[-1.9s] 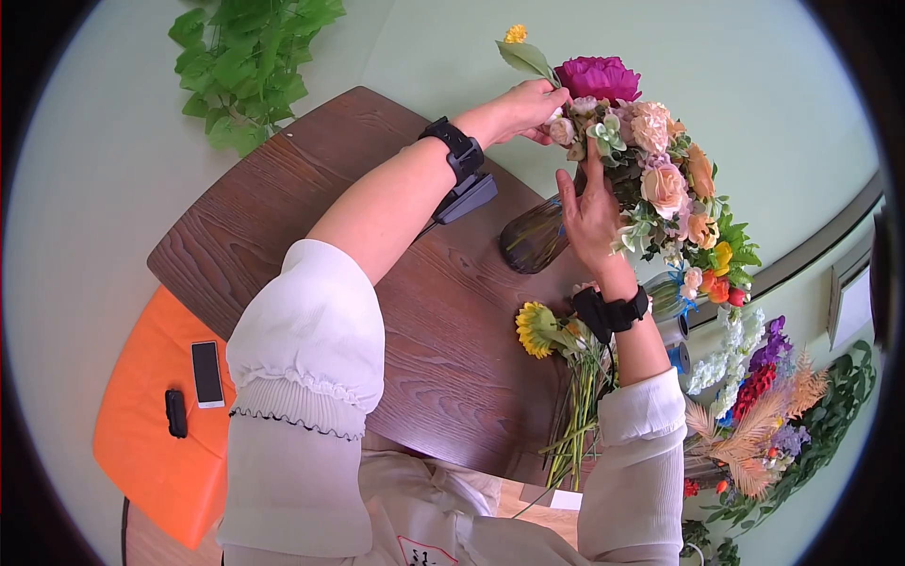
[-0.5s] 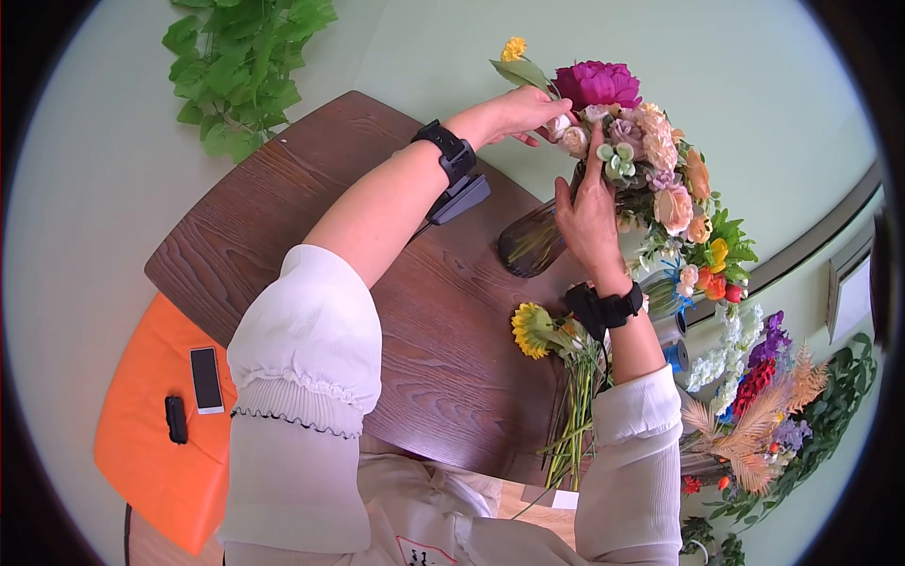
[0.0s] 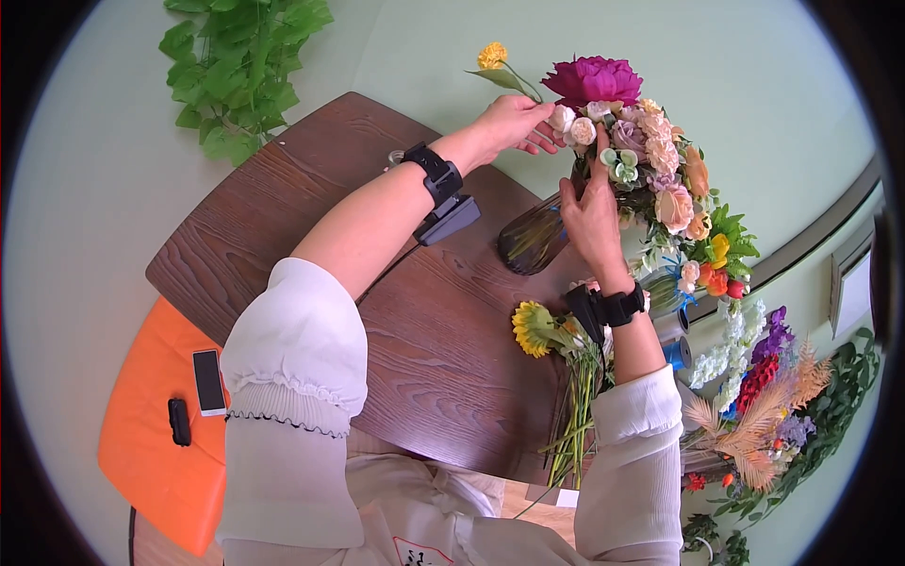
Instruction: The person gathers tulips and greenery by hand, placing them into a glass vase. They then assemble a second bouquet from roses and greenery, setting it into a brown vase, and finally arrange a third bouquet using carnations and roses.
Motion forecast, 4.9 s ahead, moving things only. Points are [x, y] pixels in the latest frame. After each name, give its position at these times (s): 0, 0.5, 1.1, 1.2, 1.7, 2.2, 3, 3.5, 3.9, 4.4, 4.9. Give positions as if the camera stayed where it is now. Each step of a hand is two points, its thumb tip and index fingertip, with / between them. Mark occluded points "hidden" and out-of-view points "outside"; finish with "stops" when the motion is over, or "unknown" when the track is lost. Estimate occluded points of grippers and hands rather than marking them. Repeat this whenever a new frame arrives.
small yellow flower with leaf: [492, 57] [534, 65] [528, 98] [536, 90] [563, 75] [567, 78] [561, 81] stops
sunflower: [534, 328] [534, 328] [534, 328] [534, 328] [534, 328] [534, 328] [534, 328] [525, 316] [565, 317] [567, 320] [582, 309]
red carnation: hidden hidden hidden hidden hidden hidden [634, 408] [634, 408] [620, 400] [657, 364] [682, 377]
left hand: [556, 106]/[561, 126] [585, 131]/[578, 136] [579, 147]/[569, 142] [581, 145]/[573, 141] [595, 129]/[585, 138] [579, 115]/[568, 127] [578, 420]/[570, 426] [582, 392]/[576, 408] [590, 424]/[577, 434] [587, 444]/[578, 439] [623, 414]/[612, 417]
right hand: [569, 180]/[607, 126] [578, 185]/[614, 128] [585, 189]/[619, 129] [583, 186]/[618, 128] [578, 211]/[609, 157] [611, 330]/[607, 313] [638, 407]/[640, 398] [599, 474]/[603, 467] [548, 507]/[538, 502] [581, 508]/[575, 502] [595, 464]/[590, 472]

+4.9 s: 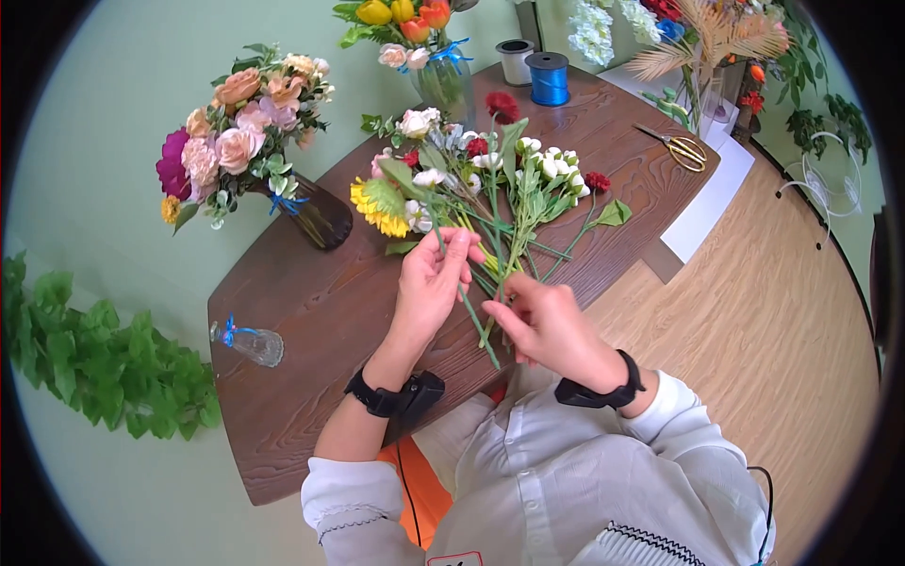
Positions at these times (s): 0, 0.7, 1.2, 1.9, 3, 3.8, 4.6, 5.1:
sunflower: [382, 205] [391, 200] [397, 149] [362, 247] [330, 290] [323, 289] [336, 283] [329, 292]
leafy bunch of white buds: [546, 180] [541, 173] [452, 121] [365, 194] [342, 239] [337, 232] [340, 236] [330, 238]
pink rose bunch with greenery: [417, 144] [417, 144] [417, 144] [417, 144] [417, 144] [391, 150] [387, 171] [398, 63]
red carnation: [502, 108] [408, 169] hidden hidden hidden hidden hidden hidden
left hand: [464, 235]/[477, 240] [486, 237]/[494, 241] [455, 233]/[469, 234] [421, 273]/[434, 279] [382, 312]/[385, 304] [372, 302]/[377, 297] [422, 297]/[395, 288] [366, 312]/[375, 299]
right hand: [492, 310]/[511, 314] [496, 306]/[510, 329] [525, 280]/[534, 285] [507, 312]/[502, 309] [490, 223]/[503, 232] [456, 297]/[463, 285] [435, 313]/[427, 299] [418, 253]/[400, 222]

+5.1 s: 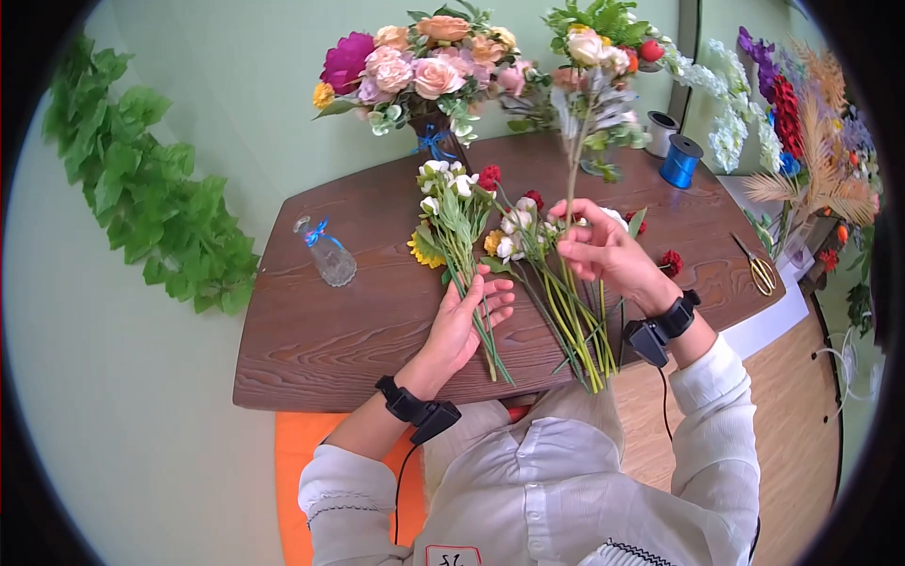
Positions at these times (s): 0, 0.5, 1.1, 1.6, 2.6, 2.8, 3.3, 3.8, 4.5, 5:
sunflower: [427, 246] [353, 243] [342, 243] [357, 225] [178, 220] [123, 235] [121, 211] [144, 203] [168, 185] [218, 89]
leafy bunch of white buds: [451, 201] [388, 193] hidden hidden [205, 140] [122, 164] [148, 131] [170, 110] [181, 110] [187, 92]
pink rose bunch with greenery: [583, 88] [643, 107] [374, 171] [420, 164] [307, 129] [200, 112] [220, 79] [261, 65] [261, 51] [293, 44]
left hand: [478, 276]/[487, 269] [438, 269]/[443, 262] [432, 270]/[438, 260] [459, 284]/[472, 273] [292, 244]/[286, 226] [227, 213]/[243, 207] [218, 167]/[236, 163] [230, 158]/[234, 146] [227, 148]/[251, 137] [229, 151]/[258, 137]
right hand: [563, 246]/[555, 215] [569, 264]/[573, 232] [491, 363]/[478, 327] [487, 367]/[485, 348] [543, 376]/[535, 366] [541, 376]/[532, 365] [533, 375]/[523, 364] [327, 235]/[331, 236] [287, 224]/[298, 217] [299, 219]/[296, 215]

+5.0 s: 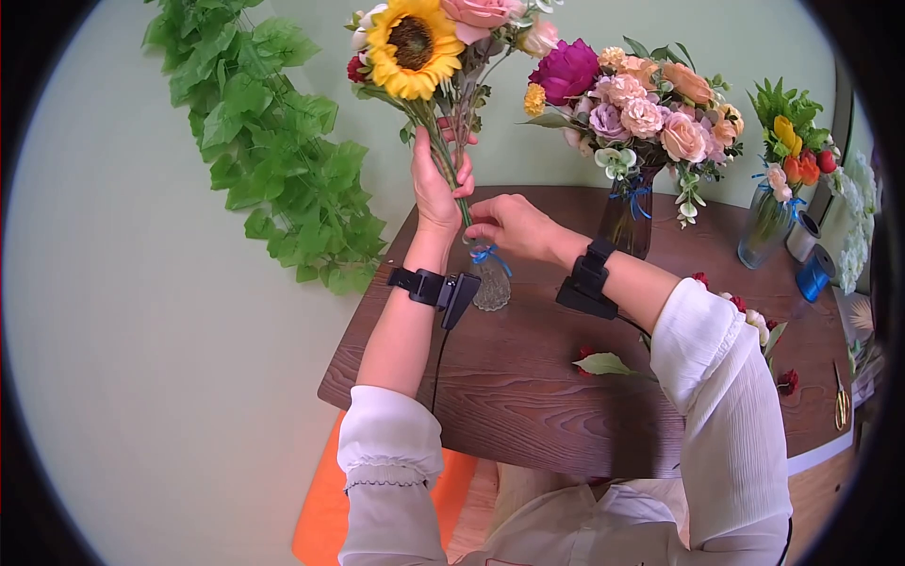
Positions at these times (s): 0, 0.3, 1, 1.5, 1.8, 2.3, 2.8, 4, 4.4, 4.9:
sunflower: [413, 45] [329, 104] [326, 101] [342, 139] [346, 140] [359, 152] [369, 172] [465, 263] [464, 281] [512, 285]
leafy bunch of white buds: [368, 35] [370, 50] [382, 43] [384, 51] [390, 41] [402, 44] [398, 74] [397, 123] [397, 131] [406, 133]
pink rose bunch with greenery: [488, 25] [451, 25] [489, 39] [499, 51] [490, 54] [485, 55] [486, 78] [490, 152] [503, 157] [521, 153]
red carnation: [358, 68] [358, 71] [357, 79] [357, 85] [362, 88] [365, 101] [368, 116] [370, 181] [376, 199] [386, 196]
left hand: [414, 128]/[453, 123] [414, 130]/[453, 126] [430, 136]/[468, 134] [430, 154]/[465, 147] [433, 159]/[460, 148] [439, 162]/[476, 157] [454, 182]/[487, 189] [472, 264]/[469, 248] [473, 260]/[475, 246] [481, 311]/[471, 302]
right hand: [475, 234]/[470, 226] [474, 232]/[472, 223] [478, 239]/[486, 233] [483, 246]/[476, 237] [472, 251]/[478, 245] [478, 253]/[475, 242] [481, 247]/[483, 234] [484, 254]/[504, 246] [527, 287]/[539, 255] [773, 381]/[769, 376]

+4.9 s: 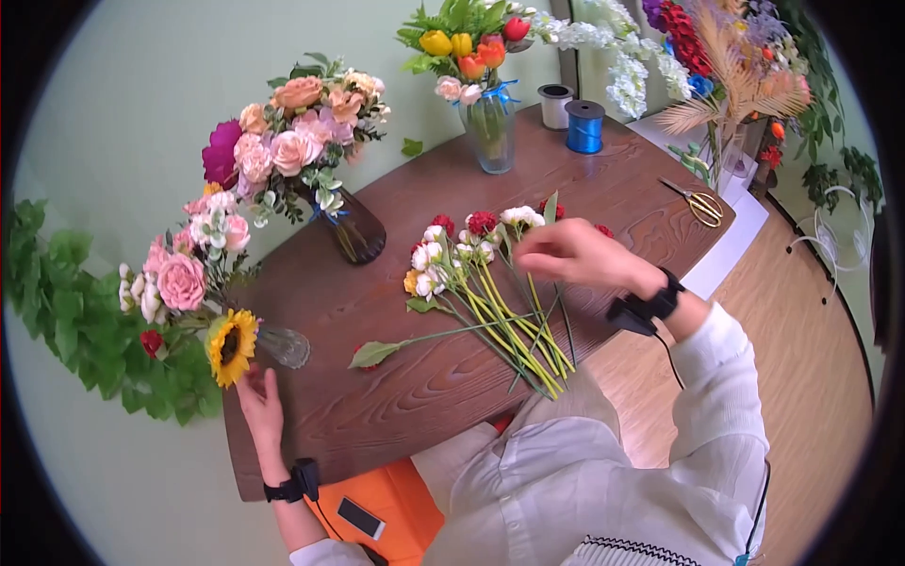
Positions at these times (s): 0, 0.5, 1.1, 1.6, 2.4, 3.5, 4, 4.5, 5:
bunch of pale pink-white peonies: [488, 236] [488, 236] [488, 236] [487, 236] [477, 204] [461, 147] [452, 152] [437, 186] [437, 209]
left hand: [266, 373]/[261, 370] [467, 343]/[486, 343] [503, 303]/[480, 302] [487, 283]/[474, 291] [488, 258]/[484, 259] [476, 229]/[468, 223] [466, 238]/[452, 233] [449, 241]/[437, 234] [437, 256]/[424, 226]
right hand: [529, 264]/[528, 262] [553, 296]/[563, 309] [524, 287]/[537, 278] [550, 275]/[563, 277] [504, 265]/[521, 265] [488, 214]/[481, 214] [486, 234]/[479, 229] [457, 258]/[452, 245] [463, 278]/[454, 252]

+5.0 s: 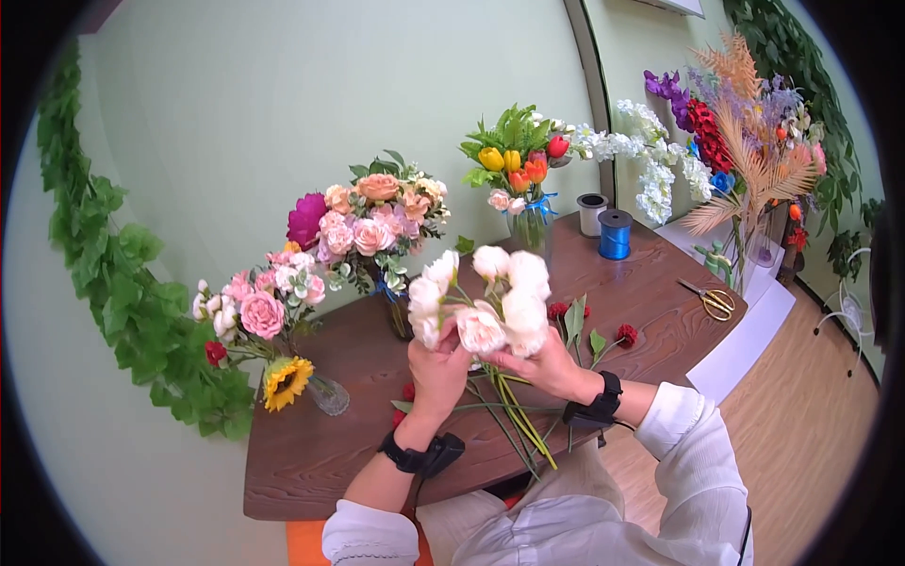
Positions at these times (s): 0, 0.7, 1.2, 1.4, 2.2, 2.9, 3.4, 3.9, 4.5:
bunch of pale pink-white peonies: [479, 301] [487, 318] [501, 304] [530, 257] [556, 88] [574, 116] [561, 111] [571, 131] [559, 160]
left hand: [474, 336]/[468, 312] [492, 345]/[493, 324] [503, 335]/[503, 320] [523, 294]/[521, 279] [514, 200]/[522, 192] [522, 206]/[522, 192] [528, 201]/[528, 190] [536, 198]/[527, 201] [537, 203]/[531, 197]
right hand: [492, 355]/[488, 335] [510, 353]/[503, 336] [523, 348]/[515, 334] [549, 289]/[546, 279] [538, 150]/[542, 151] [543, 162]/[545, 160] [537, 166]/[541, 160] [537, 162]/[541, 160] [533, 178]/[536, 177]

